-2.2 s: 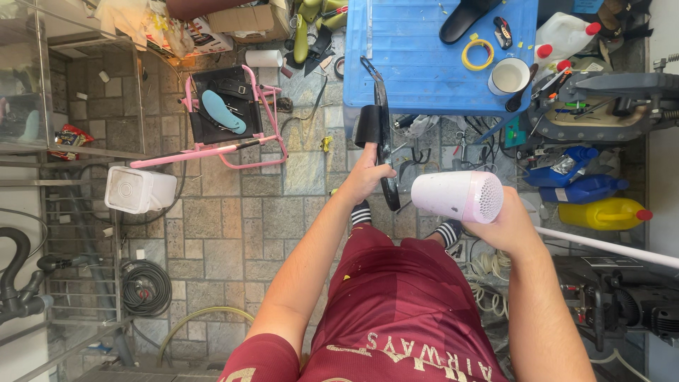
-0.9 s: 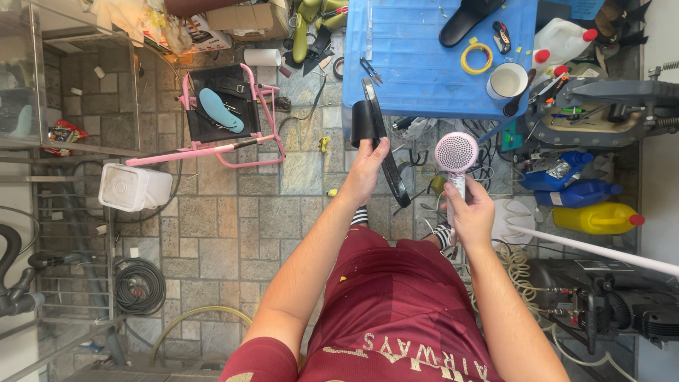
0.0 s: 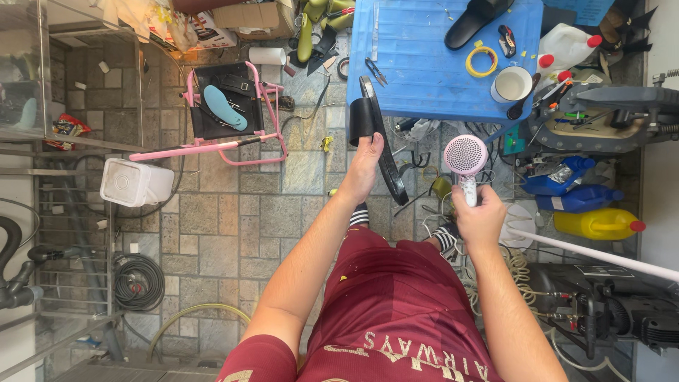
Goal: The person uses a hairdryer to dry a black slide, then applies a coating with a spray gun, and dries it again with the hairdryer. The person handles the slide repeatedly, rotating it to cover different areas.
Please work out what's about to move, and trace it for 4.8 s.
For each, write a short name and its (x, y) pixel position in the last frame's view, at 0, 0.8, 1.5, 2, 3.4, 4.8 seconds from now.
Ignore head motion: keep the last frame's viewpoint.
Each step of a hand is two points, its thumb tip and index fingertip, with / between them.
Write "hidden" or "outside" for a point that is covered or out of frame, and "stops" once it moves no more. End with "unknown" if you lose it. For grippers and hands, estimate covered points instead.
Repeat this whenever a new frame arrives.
pink and white hairdryer: (466, 162) (459, 156) (484, 141) (494, 117) (546, 116) (626, 146)
black slide sandal: (378, 139) (376, 143) (389, 145) (414, 163) (431, 174) (455, 201)
left hand: (375, 137)/(381, 127) (412, 158)/(381, 130) (397, 193)/(393, 181) (355, 162)/(369, 163) (386, 209)/(390, 181) (412, 172)/(450, 173)
right hand: (456, 187)/(463, 200) (406, 206)/(431, 184) (437, 187)/(456, 166) (480, 159)/(484, 146) (476, 156)/(502, 140) (545, 176)/(556, 181)

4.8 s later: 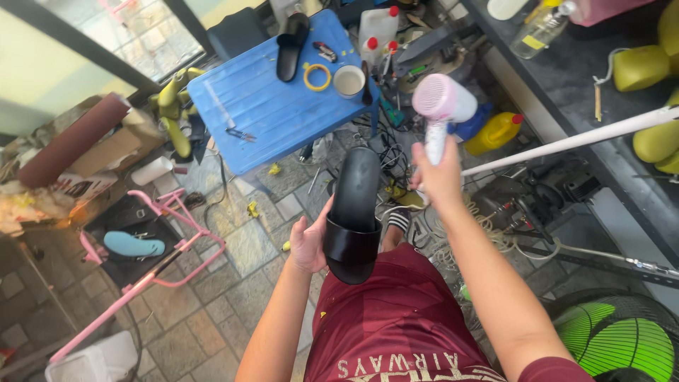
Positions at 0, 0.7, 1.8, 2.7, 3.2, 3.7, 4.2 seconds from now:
pink and white hairdryer: (442, 106) (576, 82) (575, 64) (575, 64) (575, 64) (575, 64) hidden
right hand: (416, 150)/(430, 147) (566, 104)/(590, 89) (367, 183)/(374, 147) (526, 184)/(445, 114) (349, 225)/(356, 139) (363, 158)/(369, 141) (350, 187)/(371, 132)

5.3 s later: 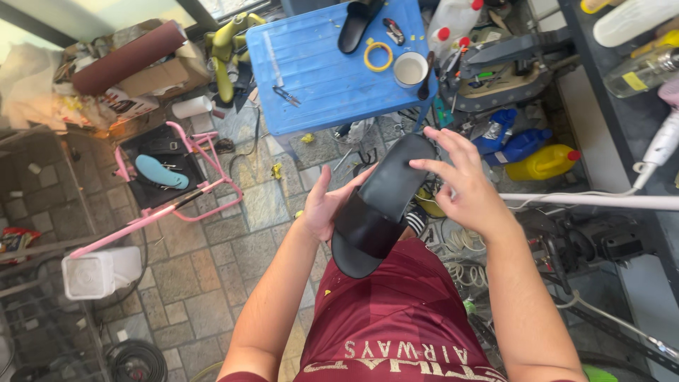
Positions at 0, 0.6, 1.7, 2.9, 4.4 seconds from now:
black slide sandal: (382, 206) (400, 163) (423, 159) (388, 126) (348, 66)
left hand: (321, 162)/(381, 169) (333, 182)/(315, 155) (367, 199)/(373, 180) (377, 169)/(374, 161) (410, 114)/(392, 102)
right hand: (442, 190)/(419, 166) (439, 183)/(444, 166) (489, 157)/(454, 145) (455, 159)/(433, 162) (428, 292)/(431, 286)

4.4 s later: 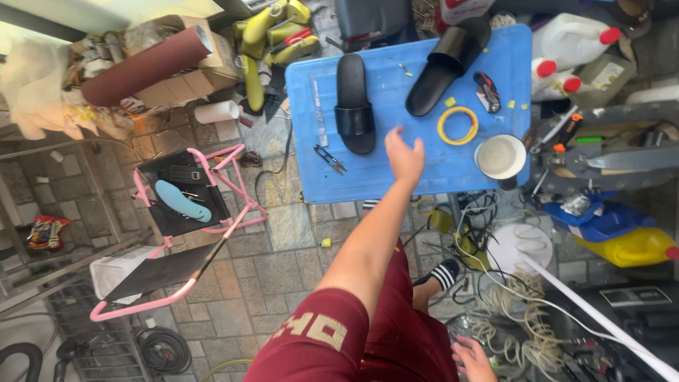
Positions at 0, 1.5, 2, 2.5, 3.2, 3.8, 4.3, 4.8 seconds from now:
black slide sandal: (448, 67) (449, 219) (440, 210) (451, 224) (469, 225) (466, 218) (464, 187) (438, 192)
left hand: (419, 137)/(399, 125) (427, 279)/(418, 254) (443, 243)/(460, 221) (391, 201)/(417, 196) (423, 197)/(437, 209) (442, 246)/(455, 233) (433, 233)/(444, 219) (399, 220)/(404, 207)
right hand: (445, 325)/(447, 316) (453, 265)/(465, 249) (455, 267)/(468, 248) (496, 282)/(484, 249) (532, 258)/(499, 233) (637, 268)/(635, 275) outside unknown

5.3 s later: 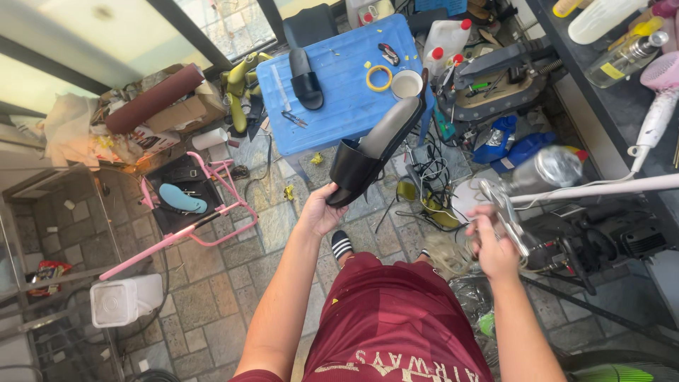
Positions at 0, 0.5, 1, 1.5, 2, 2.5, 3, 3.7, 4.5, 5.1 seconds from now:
black slide sandal: (375, 152) (343, 158) (335, 162) (332, 162) (333, 163) (333, 161) (333, 162) (335, 164) stops
metal spray gun with cup: (520, 196) (451, 150) (409, 154) (401, 167) (418, 151) (404, 166) (398, 168) (424, 146) (419, 153) (420, 152)
left hand: (334, 183)/(341, 183) (307, 190)/(315, 191) (301, 194)/(309, 194) stops
right hand: (483, 220)/(480, 212) (419, 172)/(416, 174) (391, 179)/(396, 182) (387, 195)/(393, 213) (397, 177)/(401, 191) (388, 192)/(394, 201) (382, 197)/(389, 213) (403, 172)/(409, 181) (402, 181)/(411, 204) (405, 178)/(411, 182)

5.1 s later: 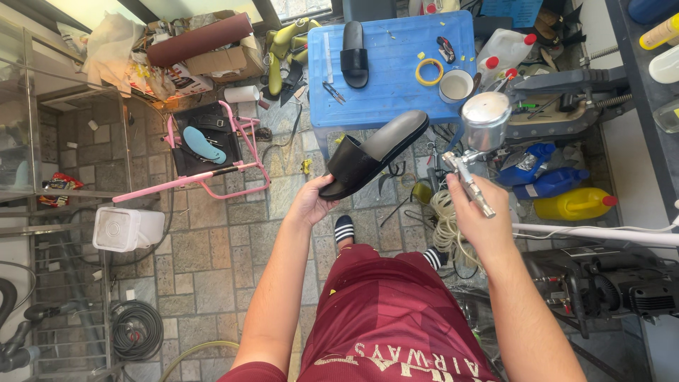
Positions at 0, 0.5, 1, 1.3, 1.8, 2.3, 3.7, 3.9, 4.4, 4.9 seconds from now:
black slide sandal: (372, 155) (376, 143) (376, 143) (375, 143) (380, 134) (385, 146) (358, 161) stops
metal spray gun with cup: (473, 155) (447, 175) (462, 165) (468, 158) (473, 171) (485, 171) (460, 160) (448, 166) (440, 168) (464, 159)
left hand: (330, 174)/(337, 176) (334, 167)/(341, 170) (335, 167)/(341, 170) (336, 167)/(342, 170) (366, 175)/(375, 172) (380, 197)/(374, 179) (379, 200)/(380, 184) (378, 199)/(378, 185) (374, 201)/(375, 186) (371, 201)/(373, 186)
right hand: (451, 178)/(455, 184) (426, 205)/(433, 222) (437, 191)/(439, 211) (441, 184)/(442, 195) (399, 204)/(424, 193) (419, 190)/(440, 185) (437, 181)/(440, 191) (426, 188)/(426, 191) (418, 189)/(417, 205) (438, 181)/(439, 198)

